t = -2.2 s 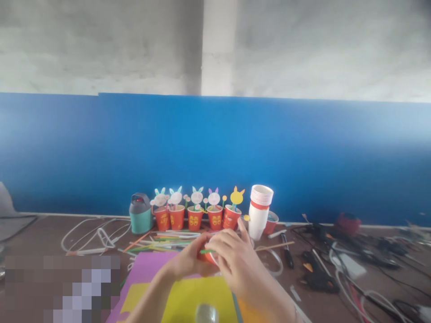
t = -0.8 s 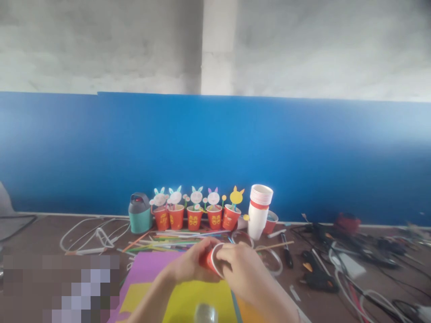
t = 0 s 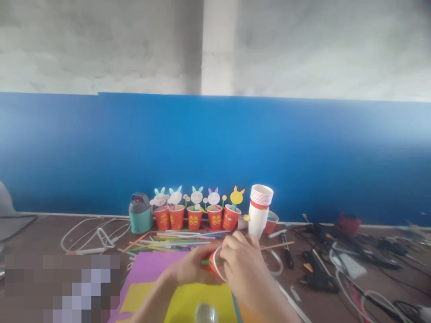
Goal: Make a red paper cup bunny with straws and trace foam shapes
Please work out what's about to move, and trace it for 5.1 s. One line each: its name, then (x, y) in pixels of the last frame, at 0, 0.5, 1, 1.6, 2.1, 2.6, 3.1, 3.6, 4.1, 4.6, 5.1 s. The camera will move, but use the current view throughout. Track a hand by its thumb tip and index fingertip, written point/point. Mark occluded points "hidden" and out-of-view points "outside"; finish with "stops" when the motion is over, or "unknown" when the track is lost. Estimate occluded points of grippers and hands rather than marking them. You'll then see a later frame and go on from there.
red paper cup with green straws: (215, 262) (215, 250) (220, 260) (219, 271) (218, 256) (214, 261) (212, 265) (212, 265) (212, 269) (213, 266) (214, 261)
left hand: (224, 286)/(231, 254) (213, 263)/(220, 236) (218, 268)/(226, 239) (220, 287)/(230, 259) (221, 280)/(228, 243) (219, 276)/(227, 250) (214, 278)/(224, 254) (213, 277)/(223, 252) (216, 285)/(227, 258) (218, 284)/(226, 255) (218, 287)/(226, 248)
right hand: (226, 260)/(222, 265) (241, 230)/(236, 215) (230, 235)/(231, 234) (226, 255)/(223, 255) (238, 252)/(232, 250) (231, 251)/(227, 251) (225, 257)/(222, 258) (226, 252)/(223, 255) (229, 263)/(220, 267) (224, 264)/(218, 265) (224, 262)/(221, 267)

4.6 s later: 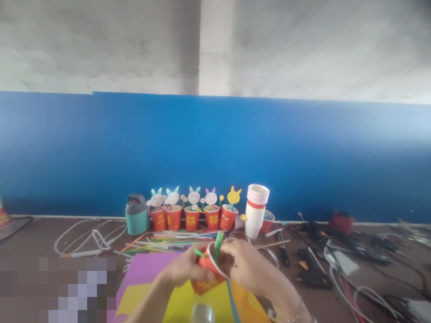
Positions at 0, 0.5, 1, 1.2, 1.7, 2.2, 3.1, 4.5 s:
red paper cup with green straws: (209, 266) (211, 261) (211, 261) (212, 259) (213, 242) (215, 245) (216, 249) (206, 249)
left hand: (214, 284)/(223, 255) (214, 287)/(223, 247) (218, 287)/(224, 251) (216, 286)/(221, 249) (217, 267)/(213, 227) (219, 261)/(219, 230) (223, 265)/(221, 233) (199, 250)/(210, 239)
right hand: (221, 264)/(214, 265) (220, 262)/(218, 266) (222, 263)/(220, 265) (220, 261)/(216, 264) (223, 233)/(221, 241) (222, 238)/(220, 245) (223, 241)/(217, 248) (219, 228)/(212, 233)

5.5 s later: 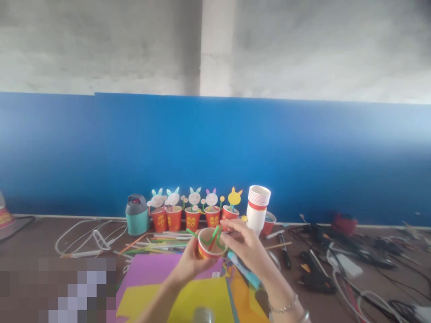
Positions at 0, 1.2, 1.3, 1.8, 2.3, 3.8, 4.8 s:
red paper cup with green straws: (211, 245) (220, 264) (219, 255) (216, 255) (209, 246) (201, 238) (214, 233)
left hand: (217, 256)/(213, 234) (225, 279)/(228, 252) (226, 276)/(226, 246) (226, 272)/(225, 245) (217, 256)/(214, 231) (208, 239)/(210, 233) (202, 227)/(204, 234)
right hand: (224, 234)/(220, 225) (216, 236)/(216, 239) (221, 236)/(220, 229) (221, 243)/(219, 245) (228, 228)/(225, 222) (207, 262)/(204, 264) (228, 227)/(223, 225)

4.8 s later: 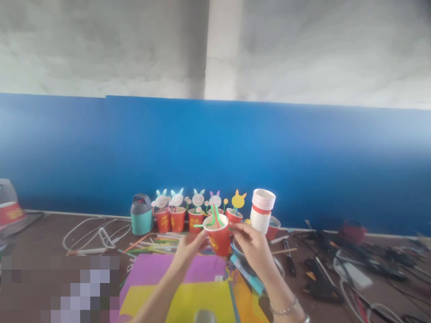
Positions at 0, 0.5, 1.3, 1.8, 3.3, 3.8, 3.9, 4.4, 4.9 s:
red paper cup with green straws: (218, 235) (208, 256) (214, 259) (211, 265) (209, 247) (211, 253) (209, 252) (217, 259) (214, 239)
left hand: (206, 228)/(208, 236) (206, 228)/(207, 225) (219, 273)/(218, 232) (218, 263)/(219, 242) (204, 238)/(201, 240) (211, 237)/(212, 239) (208, 233)/(209, 237) (207, 232)/(206, 232) (212, 240)/(198, 213)
right hand: (232, 230)/(227, 227) (220, 242)/(214, 243) (229, 246)/(224, 249) (232, 242)/(229, 236) (206, 265)/(203, 244) (212, 269)/(204, 248) (214, 253)/(208, 239) (222, 234)/(218, 239) (230, 226)/(228, 230)

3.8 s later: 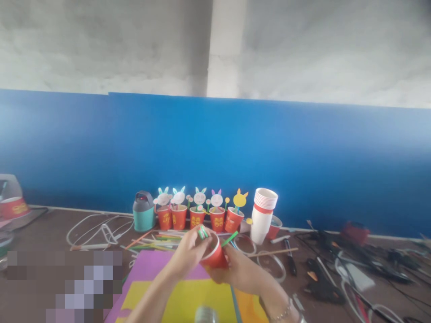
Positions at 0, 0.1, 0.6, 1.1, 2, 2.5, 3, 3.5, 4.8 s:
red paper cup with green straws: (213, 251) (211, 250) (219, 257) (216, 237) (223, 255) (217, 256) (217, 256) (215, 266) (225, 252)
left hand: (213, 236)/(214, 237) (210, 231)/(211, 236) (209, 231)/(208, 230) (214, 239)/(200, 211) (231, 282)/(234, 242) (215, 232)/(216, 238) (211, 233)/(212, 241) (208, 228)/(207, 237) (236, 273)/(231, 247)
right hand: (214, 268)/(206, 246) (216, 252)/(210, 238) (224, 233)/(220, 237) (232, 225)/(230, 229) (227, 243)/(228, 248) (225, 244)/(224, 244) (221, 246)/(217, 230) (219, 244)/(215, 248) (233, 231)/(232, 238)

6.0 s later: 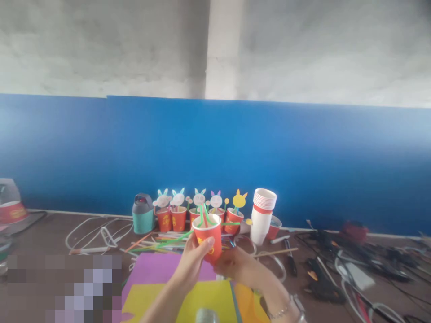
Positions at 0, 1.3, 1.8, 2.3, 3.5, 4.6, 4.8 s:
red paper cup with green straws: (208, 239) (227, 264) (208, 240) (208, 239) (209, 242) stops
left hand: (213, 236)/(214, 225) (237, 291)/(241, 256) (213, 240)/(214, 228) (212, 239)/(215, 230) (214, 241)/(217, 231) (213, 241)/(212, 225) (214, 243)/(215, 230)
right hand: (214, 268)/(215, 277) (224, 251)/(226, 250) (213, 277)/(210, 276) unknown

